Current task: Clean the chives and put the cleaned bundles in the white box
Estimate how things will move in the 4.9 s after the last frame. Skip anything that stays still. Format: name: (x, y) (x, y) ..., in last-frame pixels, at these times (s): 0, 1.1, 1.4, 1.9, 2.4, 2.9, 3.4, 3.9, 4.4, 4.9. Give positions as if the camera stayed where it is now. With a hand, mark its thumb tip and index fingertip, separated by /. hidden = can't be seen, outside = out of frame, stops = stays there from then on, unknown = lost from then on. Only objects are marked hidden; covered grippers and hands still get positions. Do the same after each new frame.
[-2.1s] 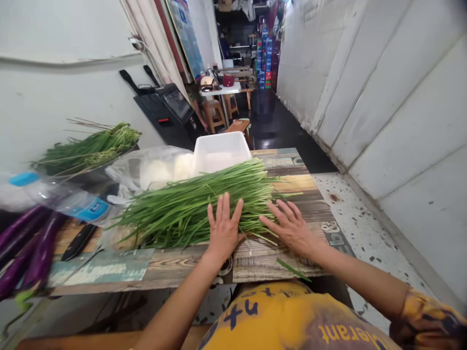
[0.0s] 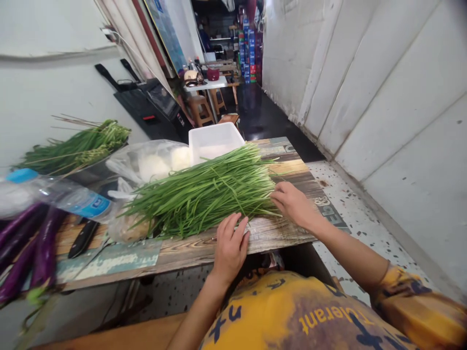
small bunch of chives: hidden (272, 218) (271, 219) (270, 223) (267, 222) (265, 220) (263, 223) (256, 228) (251, 229) (268, 218)
left hand: (245, 235)/(249, 220) (273, 217)/(273, 218) (272, 221)/(275, 221) (270, 224)/(272, 226) (267, 223)/(269, 225) (265, 222)/(268, 224) (265, 226)/(267, 231) (262, 232)/(263, 234) (258, 231)/(257, 235) (267, 214)/(270, 208)
right hand: (274, 199)/(273, 200) (280, 216)/(279, 219) (276, 219)/(274, 220) (283, 220)/(281, 219) (278, 223)/(274, 217) (290, 199)/(287, 206) (278, 209)/(282, 220) (267, 222)/(270, 227) (269, 188)/(271, 193) (284, 210)/(280, 212)

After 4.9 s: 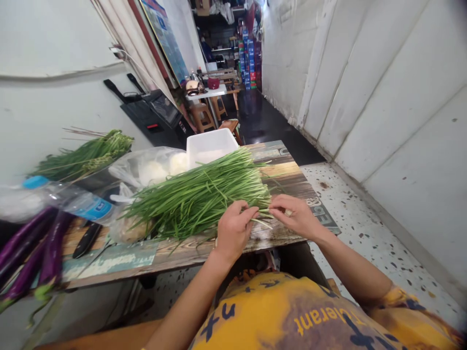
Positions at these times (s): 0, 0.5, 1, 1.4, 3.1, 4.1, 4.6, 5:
small bunch of chives: (255, 218) (257, 216) (260, 220) (258, 215) hidden (207, 236) (139, 262) (224, 238)
left hand: (255, 213)/(259, 208) (257, 217)/(260, 217) (260, 218)/(264, 218) (259, 214)/(262, 213) unknown
right hand: (271, 209)/(268, 211) (278, 205)/(276, 207) (268, 217)/(266, 220) (282, 196)/(287, 205) (270, 209)/(264, 209) (242, 232)/(237, 229) (264, 223)/(264, 223) (270, 216)/(270, 214)

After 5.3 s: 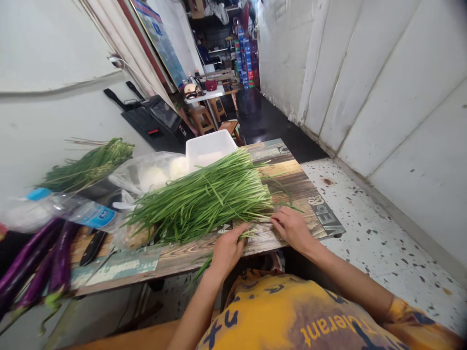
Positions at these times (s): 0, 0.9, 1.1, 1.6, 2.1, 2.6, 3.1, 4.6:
small bunch of chives: (237, 236) (263, 235) (259, 235) (262, 234) (257, 233) (240, 226) (223, 218) (254, 222)
left hand: (241, 238)/(248, 225) (261, 229)/(271, 223) (252, 230)/(266, 224) (259, 230)/(269, 227) (252, 231)/(262, 226) (242, 219)/(244, 216) (225, 219)/(228, 216) (252, 226)/(258, 224)
right hand: (273, 219)/(273, 221) (278, 229)/(271, 227) (286, 215)/(281, 215) (274, 227)/(270, 227) (274, 224)/(273, 219) (277, 210)/(287, 215) (268, 225)/(265, 225) (266, 221)/(264, 224)

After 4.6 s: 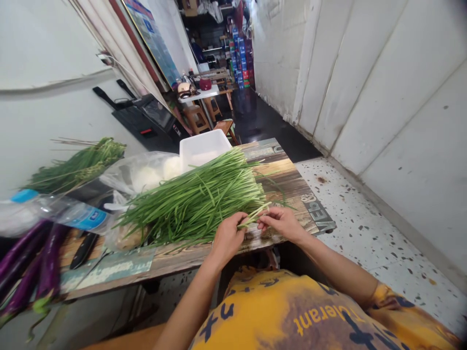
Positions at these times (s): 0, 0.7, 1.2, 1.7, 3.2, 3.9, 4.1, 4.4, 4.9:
small bunch of chives: (248, 220) (249, 225) (247, 224) (248, 225) (241, 229) (222, 231) (202, 230) (222, 218) (244, 233)
left hand: (246, 224)/(252, 222) (244, 228)/(251, 226) (244, 223)/(252, 220) (244, 227)/(252, 224) (239, 227)/(250, 224) (229, 224)/(236, 221) (212, 215)/(220, 216) (224, 212)/(229, 213) (244, 228)/(251, 223)
right hand: (260, 219)/(258, 222) (269, 213)/(266, 199) (264, 202)/(261, 206) (268, 215)/(257, 213) (249, 227)/(244, 223) (259, 202)/(260, 207) (256, 192)/(255, 194) (256, 201)/(253, 202) (256, 219)/(261, 224)

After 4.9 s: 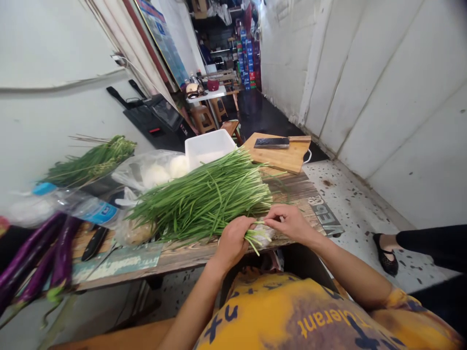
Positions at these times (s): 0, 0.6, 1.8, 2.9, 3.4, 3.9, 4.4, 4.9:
small bunch of chives: (250, 233) (235, 229) (250, 228) (254, 233) (249, 235) (242, 219) (239, 218) (232, 215)
left hand: (250, 229)/(257, 224) (239, 221)/(244, 212) (246, 226)/(254, 219) (246, 229)/(256, 222) (242, 231)/(254, 220) (241, 218)/(247, 209) (246, 218)/(249, 221) (243, 213)/(245, 215)
right hand: (263, 220)/(267, 225) (264, 197)/(264, 201) (276, 219)/(267, 208) (269, 210)/(271, 216) (266, 198)/(262, 191) (266, 207)/(264, 210) (253, 212)/(252, 217) (249, 216)/(250, 215)

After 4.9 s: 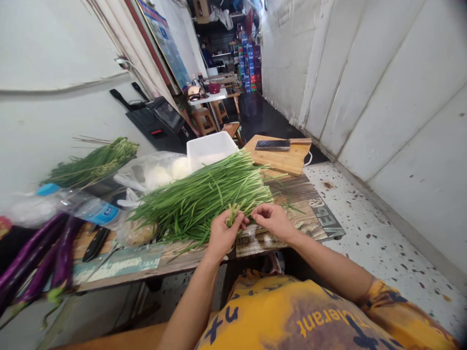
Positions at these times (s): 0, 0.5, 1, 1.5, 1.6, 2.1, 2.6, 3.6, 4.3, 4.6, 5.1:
small bunch of chives: (233, 216) (238, 217) (245, 218) (248, 223) (251, 228) (252, 234) (253, 236) (256, 237) (236, 209) (242, 207) (239, 206)
left hand: (245, 215)/(246, 217) (245, 216)/(247, 218) (244, 221)/(248, 221) (245, 223)/(252, 217) (246, 226)/(253, 218) (247, 231)/(255, 221) (248, 232)/(255, 221) (247, 234)/(257, 222) (242, 212)/(245, 211) (249, 211)/(249, 211) (247, 208)/(247, 211)
right hand: (251, 217)/(251, 216) (250, 217)/(250, 220) (272, 199)/(281, 207) (258, 211)/(261, 223) (263, 206)/(263, 216) (261, 216)/(261, 222) (264, 225)/(261, 220) (266, 214)/(270, 222) (261, 203)/(261, 207) (266, 197)/(265, 200) (256, 203)/(254, 198)

